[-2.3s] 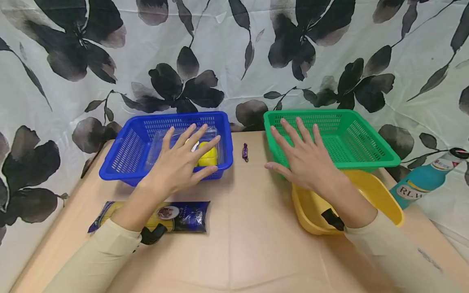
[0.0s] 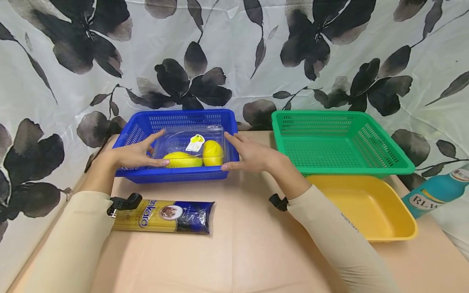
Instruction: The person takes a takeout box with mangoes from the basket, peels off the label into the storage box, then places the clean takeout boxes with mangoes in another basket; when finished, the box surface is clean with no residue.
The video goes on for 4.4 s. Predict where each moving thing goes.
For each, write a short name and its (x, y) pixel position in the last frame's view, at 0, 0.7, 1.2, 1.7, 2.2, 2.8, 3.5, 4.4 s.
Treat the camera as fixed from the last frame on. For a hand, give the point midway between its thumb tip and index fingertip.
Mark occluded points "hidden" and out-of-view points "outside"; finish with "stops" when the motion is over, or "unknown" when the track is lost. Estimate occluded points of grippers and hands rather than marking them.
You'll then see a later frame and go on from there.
clear plastic takeout box with mangoes: (189, 146) (183, 142) (174, 140) (171, 127) (180, 136) (203, 160) (244, 174) (261, 209)
white and yellow sticker label: (196, 143) (192, 136) (184, 137) (181, 123) (189, 129) (215, 151) (251, 163) (267, 202)
left hand: (164, 145) (157, 132) (146, 126) (134, 115) (137, 116) (162, 131) (195, 166) (213, 213)
right hand: (222, 150) (223, 148) (223, 146) (230, 152) (240, 147) (253, 162) (291, 173) (297, 209)

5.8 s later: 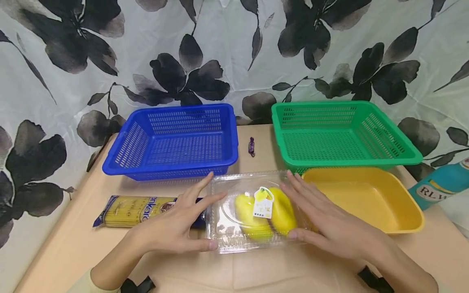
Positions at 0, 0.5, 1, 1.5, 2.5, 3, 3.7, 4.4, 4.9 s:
white and yellow sticker label: (263, 203) (266, 205) (262, 206) (261, 205) (286, 180) (298, 183) (332, 181) (340, 198) (338, 205)
left hand: (220, 219) (234, 216) (234, 216) (229, 212) stops
right hand: (284, 210) (264, 205) (262, 216) (265, 217) (281, 183) (303, 179) (338, 181) (342, 196) (339, 208)

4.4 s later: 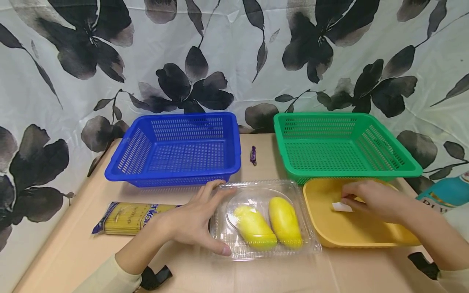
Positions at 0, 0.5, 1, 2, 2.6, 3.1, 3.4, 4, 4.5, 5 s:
right hand: (344, 205) (341, 217) (338, 219) (311, 208) (298, 214) (296, 223) (295, 225) (289, 223) (296, 216) (301, 219)

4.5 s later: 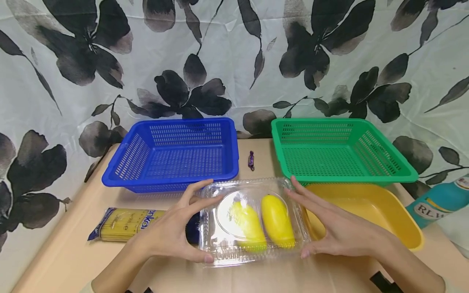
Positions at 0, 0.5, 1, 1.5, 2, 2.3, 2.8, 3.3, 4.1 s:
clear plastic takeout box with mangoes: (254, 221) (257, 222) (273, 199) (291, 175) (307, 155) (317, 142) (326, 134) (325, 143) (324, 153)
left hand: (218, 227) (218, 230) (232, 213) (248, 186) (265, 160) (278, 147) (295, 137) (301, 144) (304, 158)
right hand: (293, 222) (298, 225) (318, 207) (337, 185) (350, 161) (357, 147) (362, 137) (357, 143) (353, 147)

